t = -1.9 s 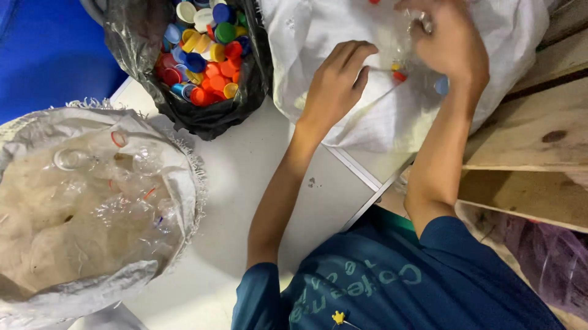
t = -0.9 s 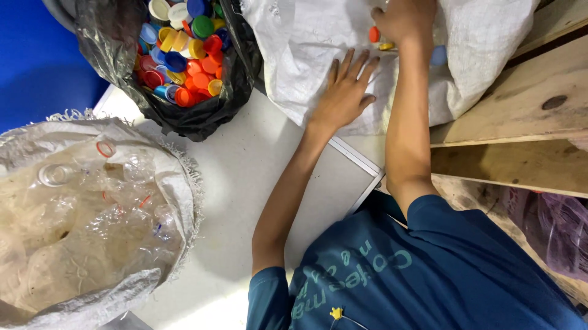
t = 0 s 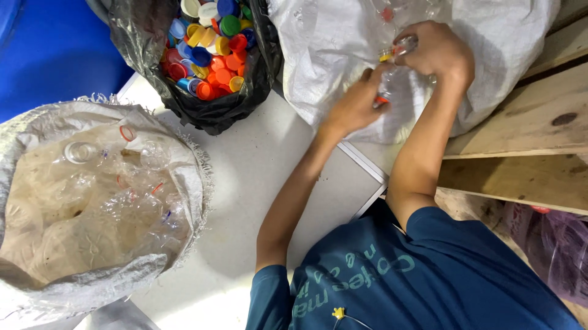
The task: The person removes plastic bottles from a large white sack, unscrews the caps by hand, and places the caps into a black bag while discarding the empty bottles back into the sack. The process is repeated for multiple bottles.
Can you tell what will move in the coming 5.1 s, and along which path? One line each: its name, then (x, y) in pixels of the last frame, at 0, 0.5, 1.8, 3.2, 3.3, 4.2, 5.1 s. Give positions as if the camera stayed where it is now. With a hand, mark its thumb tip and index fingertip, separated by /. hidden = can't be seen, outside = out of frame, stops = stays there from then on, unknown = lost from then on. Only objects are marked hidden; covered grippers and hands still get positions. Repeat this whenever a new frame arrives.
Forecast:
small clear bottle with blue neck ring: (393, 82) (269, 67) (181, 221) (246, 158) (259, 153) (233, 179) (257, 151)
red-orange bottle cap: (381, 100) (240, 21) (161, 194) (186, 102) (183, 106) (169, 71) (196, 67)
tall clear plastic bottle: (402, 44) (357, 38) stops
yellow bottle cap: (385, 57) (371, 70) stops
left hand: (389, 105)/(392, 64) (285, 84)/(249, 41) (181, 199)/(194, 193) (259, 163)/(248, 135) (260, 159)/(261, 139) (188, 108)/(150, 93) (257, 163)/(254, 135)
right hand: (401, 60)/(401, 37) (287, 60)/(290, 62) (154, 195)/(180, 173) (196, 114)/(178, 97) (194, 119)/(175, 100) (173, 85)/(155, 64) (165, 76)/(149, 52)

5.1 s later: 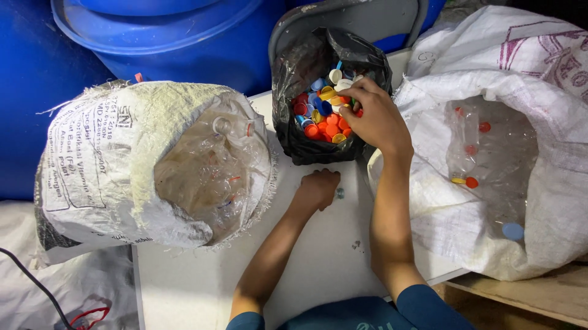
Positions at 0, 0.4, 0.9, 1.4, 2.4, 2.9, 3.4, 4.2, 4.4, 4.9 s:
small clear bottle with blue neck ring: (331, 193) (334, 184) (301, 145) (318, 140) (310, 158) (317, 114) (309, 110) (238, 140) (216, 169) hidden
left hand: (321, 204)/(330, 182) (334, 200)/(344, 176) (322, 162)/(308, 125) (324, 161)/(319, 134) (324, 190)/(307, 181) (319, 138)/(304, 112) (298, 136)/(290, 116) (198, 155)/(180, 149) (150, 152)/(152, 138) (134, 161)/(153, 145)
right hand: (340, 108)/(340, 92) (337, 119)/(336, 100) (303, 138)/(303, 121) (315, 115)/(320, 107) (288, 172)/(307, 166) (324, 94)/(334, 77) (318, 101)/(328, 75) (255, 142)/(258, 124) (224, 176)/(219, 155) (164, 155)/(152, 146)

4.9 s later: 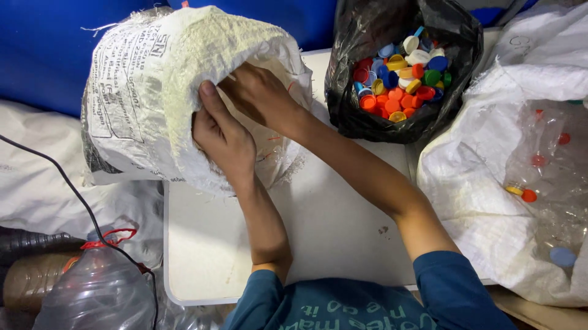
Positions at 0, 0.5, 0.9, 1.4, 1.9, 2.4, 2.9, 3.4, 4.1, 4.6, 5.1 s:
tall clear plastic bottle: (522, 165) (522, 165) (522, 165) (527, 172) (536, 156) (531, 131) (517, 128) (481, 140) (434, 171) (429, 170) (422, 171)
yellow bottle cap: (514, 191) (514, 191) (514, 191) (513, 191) (529, 170) (576, 117) (567, 117) (525, 128) (505, 125) (490, 123) (491, 129)
left hand: (204, 85)/(221, 72) (247, 57)/(257, 67) (341, 70)/(331, 57) (525, 180)/(538, 164) (524, 175)/(564, 135) (504, 154)/(518, 118) (515, 153)/(515, 108) (492, 172)/(498, 131) (465, 166)/(477, 140) (465, 169)/(471, 141) (458, 167)/(462, 144)
right hand: (223, 87)/(212, 74) (243, 89)/(242, 71) (412, 101)/(416, 82) (531, 163)/(545, 156) (563, 137)/(587, 118) outside (560, 107)/(574, 126) (519, 114)/(534, 134) (514, 129)/(508, 135) (504, 117)/(496, 129) (486, 139)/(492, 124)

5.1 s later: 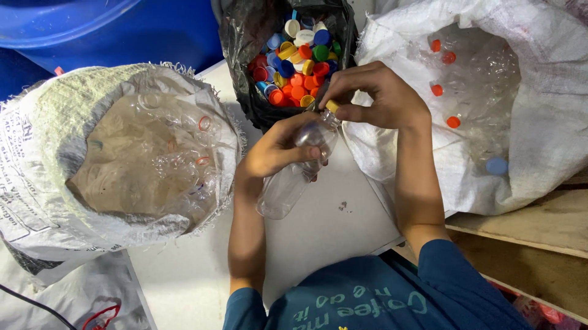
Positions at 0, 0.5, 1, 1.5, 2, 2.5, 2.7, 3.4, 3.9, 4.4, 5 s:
tall clear plastic bottle: (298, 167) (296, 160) (312, 167) (290, 169) (290, 169) (283, 177) (277, 175) (188, 149) (158, 144) (146, 130) (98, 90)
yellow bottle cap: (333, 106) (341, 97) (318, 89) (316, 82) (311, 52) (301, 68) stops
frayed white sack with black print: (115, 163) (115, 163) (115, 163) (115, 163) (115, 163) (115, 163) (115, 163) (124, 166) (105, 171) (107, 165) (99, 153)
left hand: (319, 153)/(327, 125) (323, 158)/(318, 122) (339, 166)/(332, 139) (307, 145)/(303, 121) (292, 99)/(283, 71) (271, 101)/(261, 75) (231, 119)/(211, 93) (52, 189)/(31, 171) (9, 196)/outside outside (7, 112)/outside
right hand: (334, 117)/(331, 102) (342, 115)/(332, 93) (324, 100)/(314, 79) (321, 96)/(312, 76) (309, 62)/(303, 43) (315, 166)/(290, 150) (314, 165)/(295, 150) (208, 168)/(190, 128) (173, 157)/(146, 122) (179, 156)/(146, 115) (95, 123)/(56, 74)

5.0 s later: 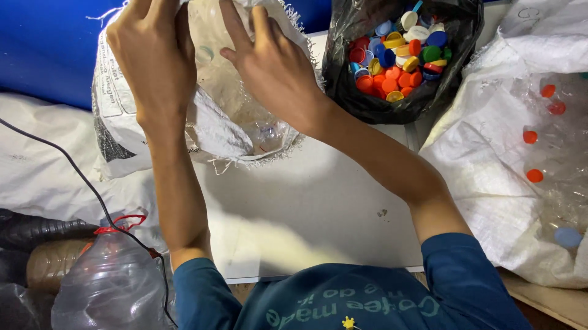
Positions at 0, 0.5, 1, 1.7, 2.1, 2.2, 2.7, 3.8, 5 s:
small crumpled clear bottle: hidden hidden hidden hidden hidden hidden hidden (581, 143) (569, 61)
orange bottle cap: (557, 107) (557, 107) (557, 107) (557, 107) (557, 107) (557, 107) (557, 107) hidden (525, 68)
frayed white sack with black print: (204, 82) (204, 90) (214, 99) (208, 109) (209, 105) (210, 106) (225, 99) stops
left hand: (176, 14)/outside (175, 35)/(172, 5) (256, 111)/(188, 83) (211, 136)/(162, 117) (214, 135)/(163, 120) (218, 138)/(164, 125) (317, 154)/(316, 153) (524, 167)/(543, 142) (525, 89)/(526, 49)
right hand: (224, 53)/outside (212, 37)/(218, 25) (304, 60)/(308, 19) (289, 117)/(296, 46) (306, 83)/(314, 42) (312, 83)/(319, 37) (387, 83)/(395, 50) (533, 142)/(534, 121) outside/(584, 73)

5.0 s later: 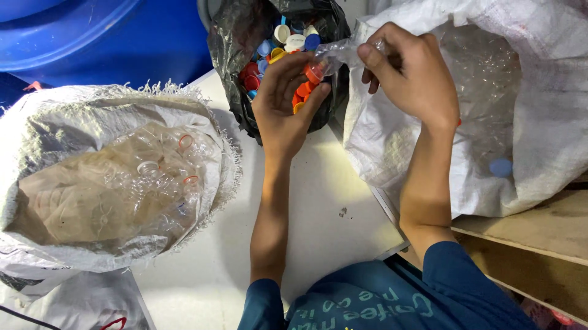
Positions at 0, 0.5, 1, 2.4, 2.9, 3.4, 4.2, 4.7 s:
small crumpled clear bottle: (345, 52) (307, 69) (311, 101) (284, 170) (281, 186) (294, 178) (300, 131) (277, 150)
orange bottle cap: (314, 72) (305, 87) (329, 96) (299, 155) (301, 167) (309, 169) (322, 102) (302, 104)
left hand: (326, 88)/(305, 58) (321, 91)/(298, 61) (320, 111)/(307, 78) (294, 176)/(297, 171) (289, 187)/(302, 194) (300, 187)/(311, 174) (319, 139)/(305, 103) (283, 162)/(286, 131)
right hand: (359, 48)/(366, 54) (327, 80)/(324, 60) (310, 93)/(342, 88) (292, 159)/(317, 148) (301, 180)/(302, 164) (320, 184)/(302, 164) (324, 120)/(320, 92) (305, 115)/(300, 90)

